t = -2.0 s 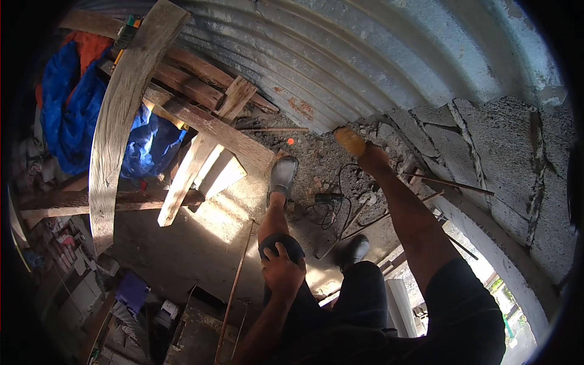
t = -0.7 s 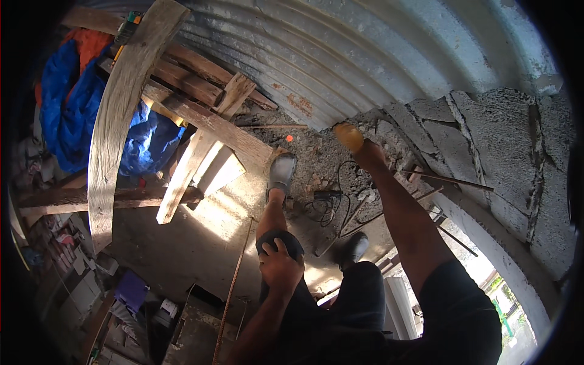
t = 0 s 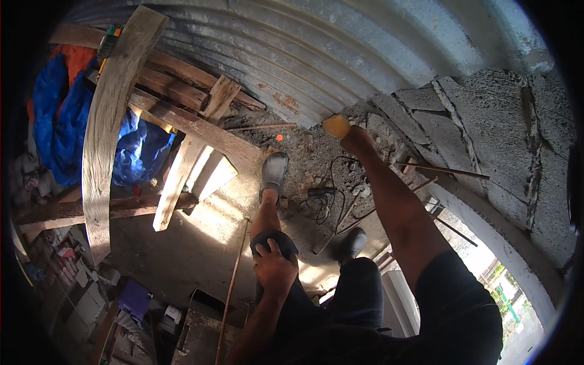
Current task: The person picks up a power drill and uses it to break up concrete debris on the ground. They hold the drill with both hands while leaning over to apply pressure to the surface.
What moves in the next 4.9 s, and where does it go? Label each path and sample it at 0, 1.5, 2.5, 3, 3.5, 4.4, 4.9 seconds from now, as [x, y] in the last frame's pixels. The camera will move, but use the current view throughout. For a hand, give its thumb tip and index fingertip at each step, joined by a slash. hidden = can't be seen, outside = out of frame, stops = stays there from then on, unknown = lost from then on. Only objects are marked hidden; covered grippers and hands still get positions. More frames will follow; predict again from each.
yellow corded power drill: [338, 127] [340, 126] [330, 145] [335, 133] [341, 133] stops
right hand: [346, 139]/[350, 137] [346, 138]/[351, 138] [337, 162]/[342, 153] [341, 149]/[346, 144] [347, 148]/[353, 143] stops

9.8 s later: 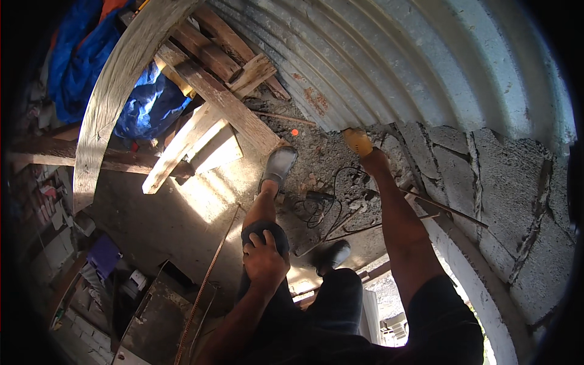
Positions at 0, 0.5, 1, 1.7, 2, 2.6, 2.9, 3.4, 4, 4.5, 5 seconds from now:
yellow corded power drill: [360, 143] [350, 151] [357, 141] [356, 142] [356, 143] [359, 148] [348, 152] [362, 139] [351, 152] [346, 152] [356, 146]
right hand: [363, 159]/[369, 153] [343, 167]/[353, 164] [359, 156]/[364, 153] [361, 159]/[367, 153] [362, 159]/[367, 153] [364, 166]/[371, 160] [342, 169]/[350, 167] [371, 152]/[377, 146] [349, 171]/[355, 166] [347, 171]/[355, 164] [370, 161]/[370, 151]

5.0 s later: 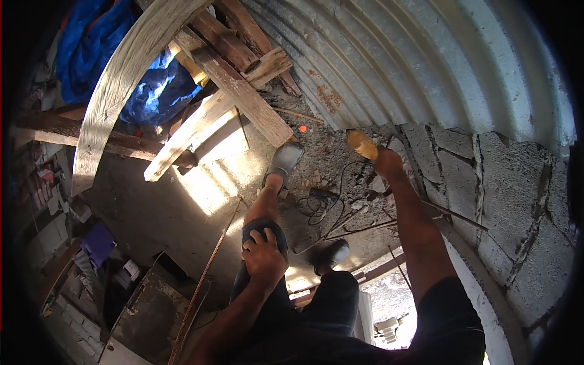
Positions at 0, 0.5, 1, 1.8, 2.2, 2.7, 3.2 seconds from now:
yellow corded power drill: [364, 146] [384, 165] [383, 231] [373, 157] [364, 149] [360, 150] [367, 146]
right hand: [377, 161]/[378, 152] [389, 186]/[393, 175] [373, 246]/[370, 239] [362, 172]/[365, 173] [355, 163]/[357, 164] [357, 166]/[364, 164] [357, 159]/[361, 163]

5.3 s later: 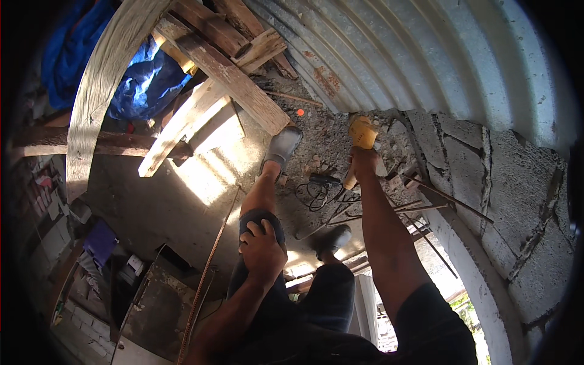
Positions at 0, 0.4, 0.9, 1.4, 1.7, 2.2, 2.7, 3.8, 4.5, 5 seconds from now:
yellow corded power drill: [363, 134] [372, 135] [388, 164] [359, 251] [355, 275] [366, 259] [405, 205] [366, 134] [360, 127] [367, 123]
left hand: [281, 243]/[262, 221] [278, 244]/[260, 221] [282, 244]/[262, 222] [365, 219]/[363, 221] [368, 253]/[370, 254] [380, 231]/[373, 231] [292, 256]/[268, 225] [276, 246]/[253, 221] [278, 248]/[258, 224] [279, 249]/[257, 225]
right hand: [353, 149]/[355, 150] [364, 149]/[366, 149] [383, 180]/[379, 176] [355, 290]/[370, 263] [364, 299]/[354, 279] [353, 292]/[369, 272] [391, 227]/[391, 223] [361, 153]/[369, 147] [360, 146]/[366, 141] [372, 138]/[377, 134]

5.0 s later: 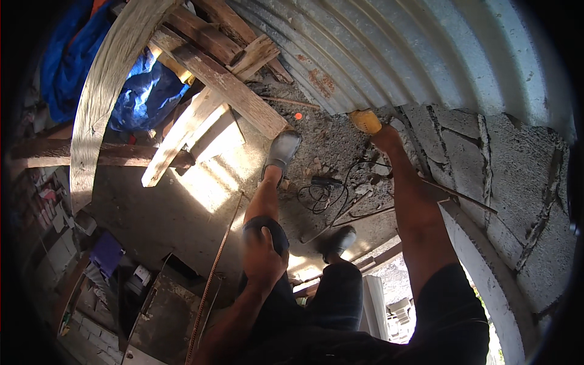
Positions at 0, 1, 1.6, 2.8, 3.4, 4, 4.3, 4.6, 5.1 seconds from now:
yellow corded power drill: [367, 122] [366, 122] [354, 136] [362, 135] [359, 126] [409, 165] [411, 158] [423, 162] [404, 160]
right hand: [373, 137]/[377, 133] [371, 141]/[377, 137] [358, 155]/[364, 148] [372, 156]/[376, 142] [356, 139]/[357, 140] [403, 179]/[405, 176] [409, 168]/[410, 170] [418, 167]/[419, 171] [400, 174]/[408, 170]

